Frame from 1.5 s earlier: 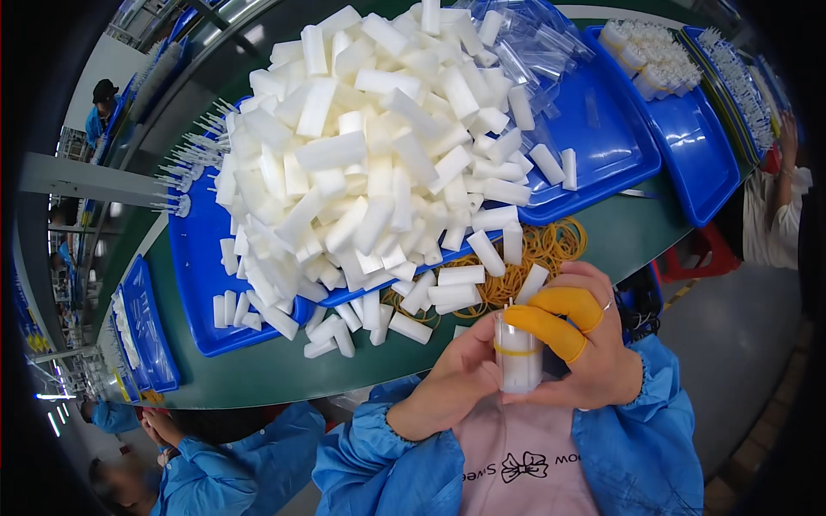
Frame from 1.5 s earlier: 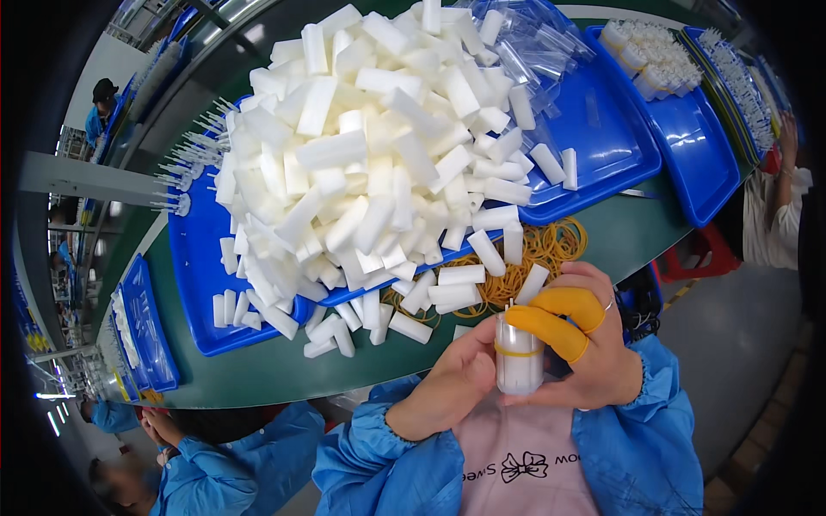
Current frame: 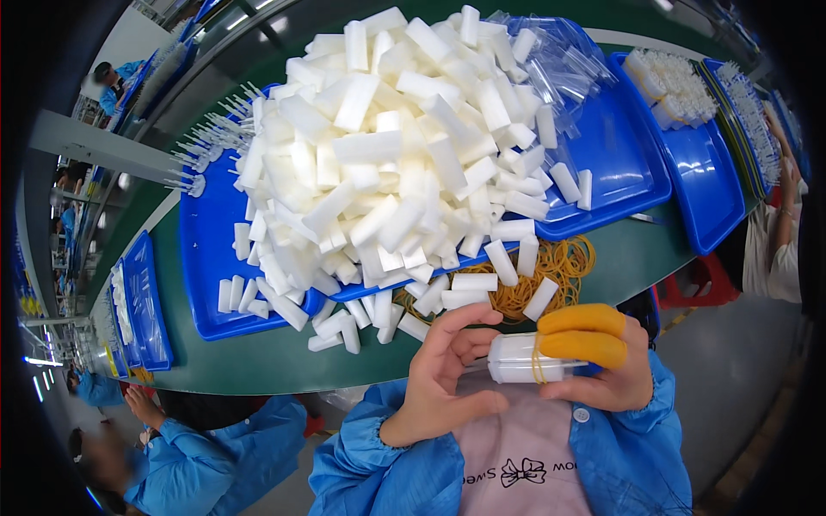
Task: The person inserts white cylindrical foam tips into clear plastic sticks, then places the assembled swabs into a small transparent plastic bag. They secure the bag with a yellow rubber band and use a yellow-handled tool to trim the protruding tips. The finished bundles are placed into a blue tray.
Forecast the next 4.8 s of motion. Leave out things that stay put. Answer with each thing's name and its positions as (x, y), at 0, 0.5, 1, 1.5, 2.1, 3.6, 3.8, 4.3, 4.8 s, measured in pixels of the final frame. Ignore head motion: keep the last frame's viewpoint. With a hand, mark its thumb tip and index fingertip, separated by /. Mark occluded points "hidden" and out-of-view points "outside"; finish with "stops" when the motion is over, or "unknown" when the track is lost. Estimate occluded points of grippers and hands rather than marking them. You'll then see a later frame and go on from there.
rubber-banded bundle of foam swabs in clear plastic: (527, 359) (536, 387) (534, 383) (699, 128) (717, 138) (715, 127) stops
white plastic stick cluster on round base: (187, 183) (187, 183) (187, 183) (187, 183) (187, 183) (346, 411) (497, 404) (506, 400) (486, 381)
white cylindrical foam tip: (585, 190) (585, 190) (585, 190) (585, 190) (585, 190) (626, 285) (574, 337) (564, 349) (506, 391)
left hand: (510, 401)/(498, 315) (506, 407)/(505, 358) (505, 412)/(502, 357) (311, 342)/(288, 310) (205, 213)/(203, 206) (321, 429)/(302, 406) (465, 445)/(468, 424) (480, 435)/(488, 415) (473, 421)/(470, 399)
right hand: (540, 397)/(545, 344) (541, 425)/(552, 392) (535, 420)/(554, 366) (691, 150)/(709, 125) (712, 138)/(720, 129) (638, 283)/(618, 260) (595, 326)/(578, 309) (580, 338)/(565, 320) (521, 387)/(516, 354)

